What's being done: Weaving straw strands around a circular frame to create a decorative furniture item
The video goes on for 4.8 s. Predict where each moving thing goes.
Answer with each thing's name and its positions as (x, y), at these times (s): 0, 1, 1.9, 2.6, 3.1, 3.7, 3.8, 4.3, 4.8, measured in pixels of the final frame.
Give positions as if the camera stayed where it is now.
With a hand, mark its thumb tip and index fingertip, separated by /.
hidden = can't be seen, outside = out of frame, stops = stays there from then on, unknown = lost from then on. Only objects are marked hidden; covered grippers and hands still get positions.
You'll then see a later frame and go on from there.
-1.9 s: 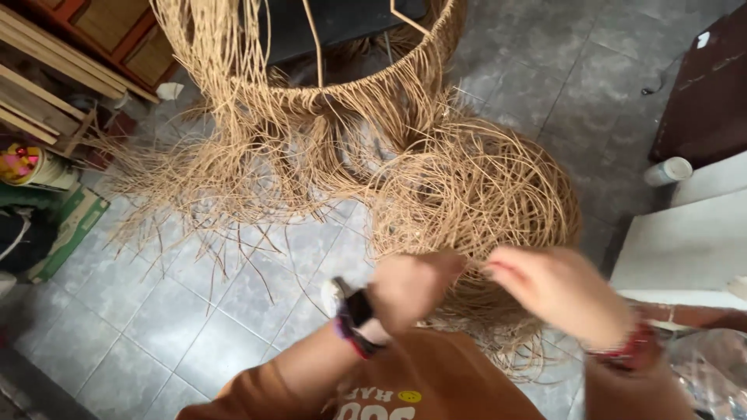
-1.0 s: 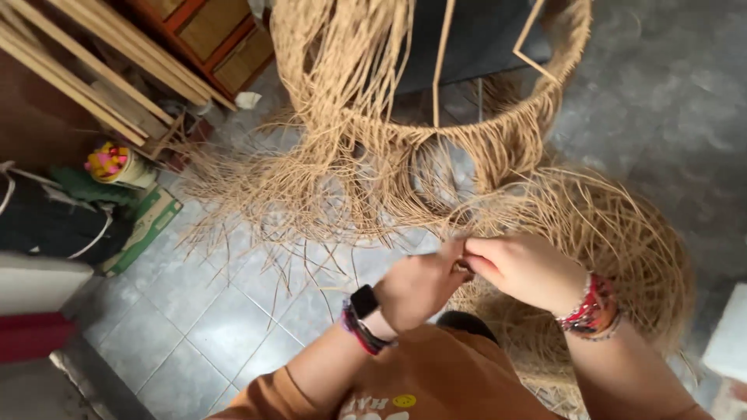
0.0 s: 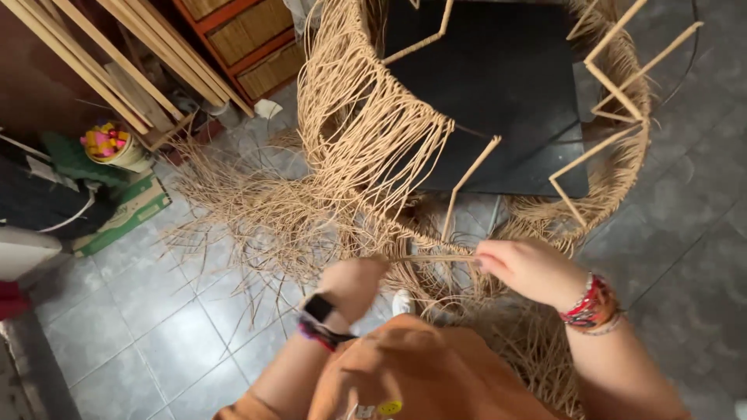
tan straw strand: (432, 258) (475, 211) (472, 152) (492, 159) (471, 161) (465, 168) (464, 170) (461, 178) (461, 177)
left hand: (392, 270)/(384, 284) (433, 189)/(429, 168) (472, 168)/(467, 168) (490, 149)/(488, 145) (471, 179)/(474, 168) (460, 187)/(458, 196) (459, 193)/(460, 207) (460, 228)/(463, 238) (476, 235)/(470, 248)
right hand: (481, 267)/(468, 257) (525, 207)/(512, 199) (482, 135)/(481, 113) (493, 172)/(494, 166) (483, 170)/(477, 171) (479, 173)/(474, 166) (478, 172)/(471, 168) (477, 173)/(466, 164) (475, 171)/(464, 161)

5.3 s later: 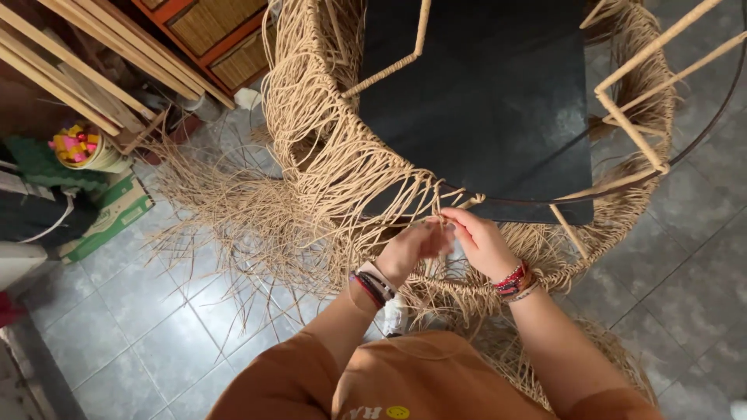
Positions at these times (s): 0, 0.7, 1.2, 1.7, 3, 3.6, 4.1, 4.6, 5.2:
tan straw strand: (438, 215) (434, 225) (437, 222) (436, 211) (429, 222) (433, 210) (437, 175) (414, 253) (441, 212)
left hand: (438, 221)/(442, 246) (445, 266)/(440, 282) (434, 270)/(435, 267) (436, 250)/(444, 258) (414, 275)/(415, 278) (446, 180)/(440, 178) (439, 117)/(423, 130) (422, 229)/(422, 214) (450, 243)/(453, 219)
right hand: (457, 225)/(442, 214) (453, 224)/(438, 214) (454, 220)/(439, 209) (453, 220)/(438, 210) (447, 221)/(434, 210) (457, 222)/(446, 207) (453, 241)/(440, 243) (424, 265)/(418, 271) (444, 189)/(442, 181)

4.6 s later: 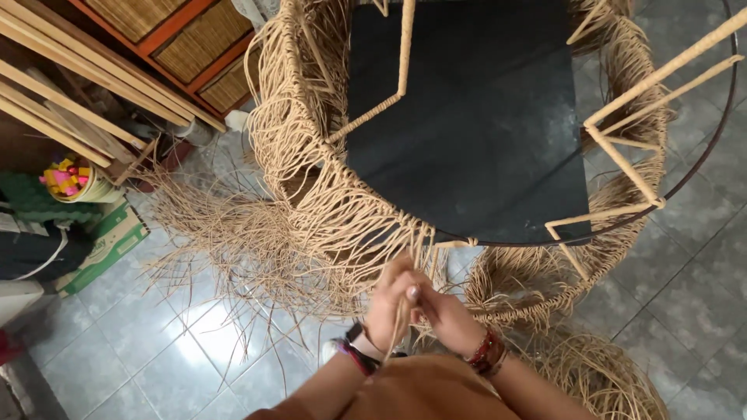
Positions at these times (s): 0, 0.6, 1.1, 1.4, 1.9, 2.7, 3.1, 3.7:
tan straw strand: (411, 286) (435, 243) (423, 255) stops
left hand: (415, 272)/(415, 252) (446, 281)/(447, 256) (407, 272)/(417, 252) (375, 329)/(389, 318) outside outside outside outside
right hand: (420, 302)/(415, 308) (436, 227)/(434, 218) (431, 246)/(432, 220) (424, 366)/(426, 342) outside outside outside outside

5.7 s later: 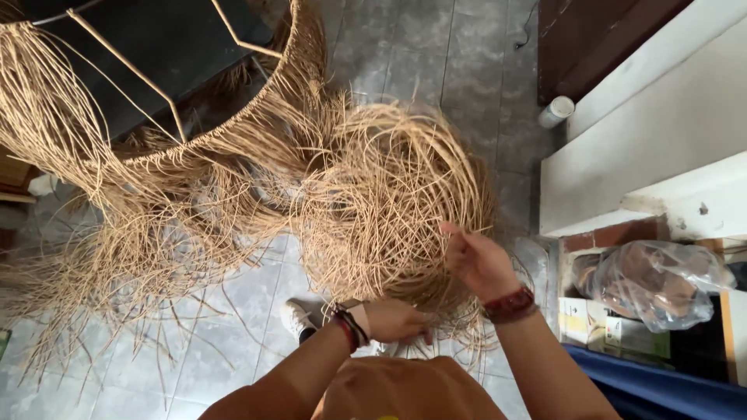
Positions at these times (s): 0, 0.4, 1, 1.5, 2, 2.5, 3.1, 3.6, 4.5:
tan straw strand: (444, 262) (428, 254) (418, 248) (417, 251) (419, 248) (394, 199) (394, 186) (358, 223) (348, 226)
left hand: (425, 325)/(435, 328) (422, 288)/(435, 287) (404, 277)/(410, 274) (416, 263)/(421, 261) (407, 259)/(423, 262) (396, 249)/(417, 256) (385, 237)/(399, 253) (320, 222)/(346, 217) (235, 223)/(229, 217)
right hand: (463, 239)/(443, 233) (449, 237)/(428, 238) (439, 222)/(413, 221) (438, 242)/(417, 239) (434, 260)/(411, 257) (422, 261)/(409, 258) (390, 220)/(375, 224) (383, 235)/(371, 236) (440, 238)/(438, 249)

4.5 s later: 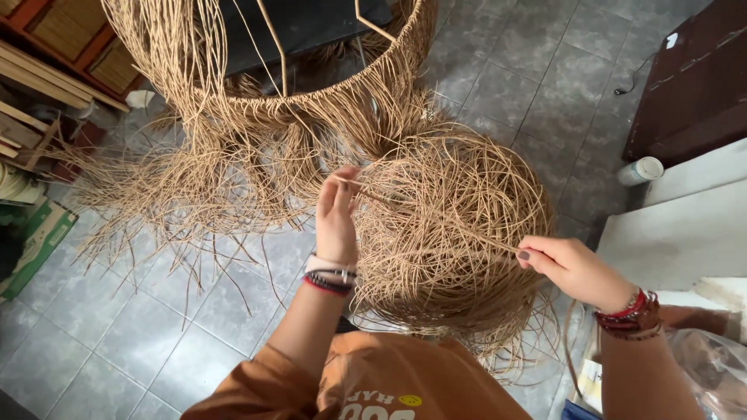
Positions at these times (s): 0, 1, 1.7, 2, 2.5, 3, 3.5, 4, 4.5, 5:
tan straw strand: (441, 218) (419, 219) (356, 233) (275, 194) (198, 183) (200, 188) (211, 182) (216, 164) (220, 85) (216, 18)
left hand: (342, 183)/(340, 175) (323, 246)/(323, 245) (354, 249)/(351, 233) (266, 211)/(258, 216) (158, 199)/(162, 202) (111, 217)/(122, 212) (137, 219)/(155, 215) (180, 195)/(171, 201) (188, 109)/(187, 121) (160, 45)/(169, 47)
right hand: (524, 258)/(517, 267) (519, 234)/(523, 244) (371, 238)/(359, 230) (293, 202)/(290, 185) (235, 178)/(244, 156) (276, 181)/(290, 194) (273, 174)/(286, 185) (251, 144)/(254, 140) (250, 65)/(250, 67) outside

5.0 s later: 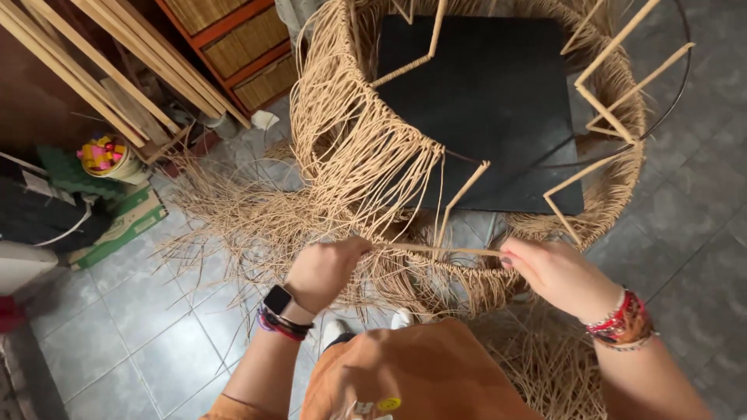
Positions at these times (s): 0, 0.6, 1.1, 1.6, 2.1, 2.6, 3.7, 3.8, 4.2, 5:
tan straw strand: (438, 249) (476, 256) (442, 145) (464, 190) (476, 185) (459, 188) (451, 207) stops
left hand: (365, 254)/(370, 252) (398, 260)/(395, 225) (445, 195)/(451, 157) (460, 211)/(462, 214) (466, 181)/(467, 179) (460, 210)/(461, 198) (462, 242)/(466, 241) (452, 215)/(460, 210) (460, 217)/(463, 226) (469, 252)/(474, 263)
right hand: (516, 263)/(501, 246) (535, 239)/(522, 230) (467, 149)/(465, 147) (476, 205)/(472, 181) (472, 204)/(474, 201) (472, 203)/(464, 201) (467, 198)/(460, 194) (468, 199)/(461, 195) (468, 199)/(462, 194) (463, 200)/(453, 191)

